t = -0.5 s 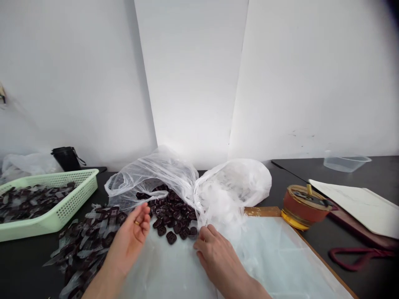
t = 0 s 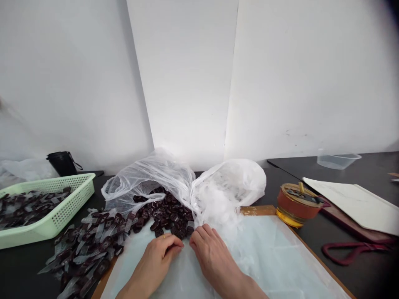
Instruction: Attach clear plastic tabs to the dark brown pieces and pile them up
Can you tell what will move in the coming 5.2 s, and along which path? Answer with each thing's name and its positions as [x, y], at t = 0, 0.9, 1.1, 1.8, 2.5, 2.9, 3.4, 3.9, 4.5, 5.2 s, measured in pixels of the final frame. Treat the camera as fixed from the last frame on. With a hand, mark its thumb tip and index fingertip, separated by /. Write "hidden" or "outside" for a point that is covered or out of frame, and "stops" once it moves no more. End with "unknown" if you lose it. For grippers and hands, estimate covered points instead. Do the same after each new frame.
dark brown piece: hidden hidden [170, 243] [176, 239] [180, 246] [180, 247] stops
clear plastic tab: hidden [183, 242] [193, 237] [186, 238] [186, 243] [185, 243] [186, 244] [184, 243] stops
left hand: [179, 246]/[185, 253] [173, 238]/[177, 242] [169, 241]/[171, 240] [175, 238]/[173, 235] [182, 244]/[181, 240] [181, 244]/[181, 241] [183, 247]/[183, 243] stops
right hand: [197, 243]/[193, 249] [195, 226]/[194, 237] [198, 223]/[197, 236] [188, 233]/[186, 241] [183, 244]/[186, 247] [185, 243]/[180, 243] [184, 247]/[186, 238] [185, 242]/[185, 248] [185, 250]/[189, 240] [184, 244]/[185, 245]

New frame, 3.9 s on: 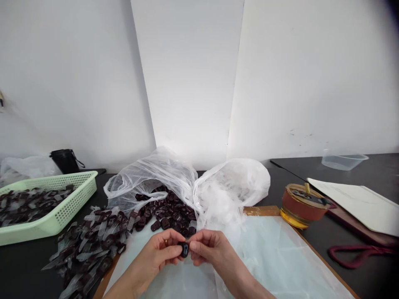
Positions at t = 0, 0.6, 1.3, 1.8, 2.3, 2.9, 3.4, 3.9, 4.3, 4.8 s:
left hand: [185, 246]/[185, 242] [186, 248]/[187, 244] [185, 248]/[187, 244] [185, 248]/[188, 234] [187, 240]/[187, 239] [191, 248]/[192, 248] [188, 246]/[187, 238] [189, 250]/[187, 239] [194, 260]/[192, 246] [193, 258]/[191, 245]
right hand: [188, 242]/[188, 248] [189, 250]/[192, 240] [188, 244]/[188, 245] [185, 246]/[188, 247] [188, 242]/[191, 245] [193, 230]/[197, 237] [193, 234]/[194, 231] [192, 247]/[195, 237] [194, 251]/[197, 236] [192, 248]/[197, 235]

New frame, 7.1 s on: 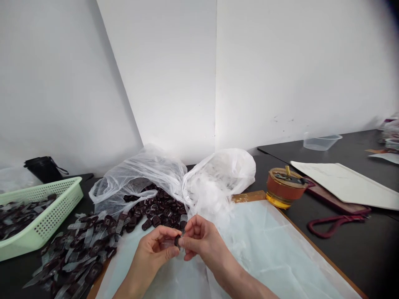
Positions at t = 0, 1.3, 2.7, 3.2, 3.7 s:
clear plastic tab: [181, 243] [178, 240] [172, 241] stops
left hand: [180, 246]/[178, 236] [177, 243]/[176, 237] [168, 247]/[167, 255] [171, 233]/[173, 239] [175, 234]/[169, 245]
right hand: [178, 241]/[187, 231] [178, 235]/[188, 230] [180, 254]/[171, 243] [182, 248]/[179, 240] [181, 250]/[179, 242]

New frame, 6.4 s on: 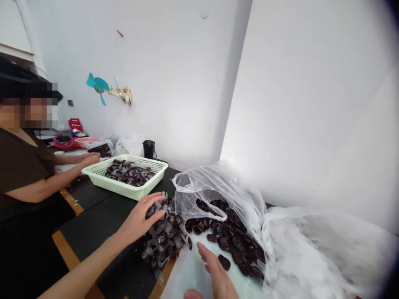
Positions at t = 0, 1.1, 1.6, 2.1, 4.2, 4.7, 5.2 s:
bunch of dark brown pieces with clear tabs: [163, 233] [162, 216] [143, 171] [138, 174] stops
left hand: [162, 214]/[166, 201] [164, 203]/[166, 201] [145, 157]/[145, 157] unknown
right hand: [185, 291]/[192, 243] [164, 235]/[166, 202] [143, 179]/[149, 158] [149, 150]/[144, 156] unknown

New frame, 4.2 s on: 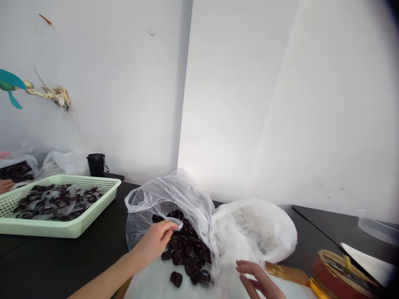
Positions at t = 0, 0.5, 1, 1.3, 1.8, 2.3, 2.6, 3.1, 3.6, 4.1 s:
heap of loose dark brown pieces: [186, 248] [186, 247] [186, 251] [186, 254] [182, 258] [179, 245] stops
clear plastic tab: hidden hidden hidden hidden hidden [216, 295] [204, 286] [209, 286] [208, 291] [210, 298]
left hand: [170, 227]/[178, 227] [194, 213]/[193, 208] unknown

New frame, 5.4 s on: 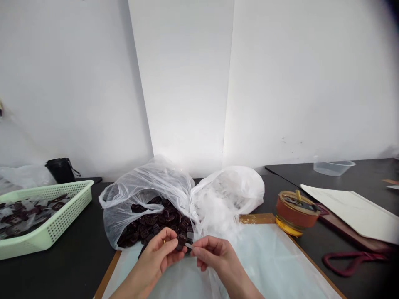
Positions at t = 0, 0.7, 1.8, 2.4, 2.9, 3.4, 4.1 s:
clear plastic tab: [189, 246] [190, 243] [188, 257] [186, 260] stops
dark brown piece: [180, 243] [179, 244] [181, 256] [181, 264] [180, 258] [182, 260] [185, 268]
left hand: [180, 238]/[177, 243] [175, 245]/[172, 250] [180, 264]/[178, 254] [180, 274]/[182, 252] [179, 253]/[179, 250] [182, 255]/[185, 247] [187, 259]/[194, 250]
right hand: [193, 247]/[193, 251] [193, 244]/[193, 249] [188, 262]/[189, 264] [184, 275]/[179, 257] [180, 274]/[180, 257] [184, 261]/[185, 268] [190, 248]/[191, 258]

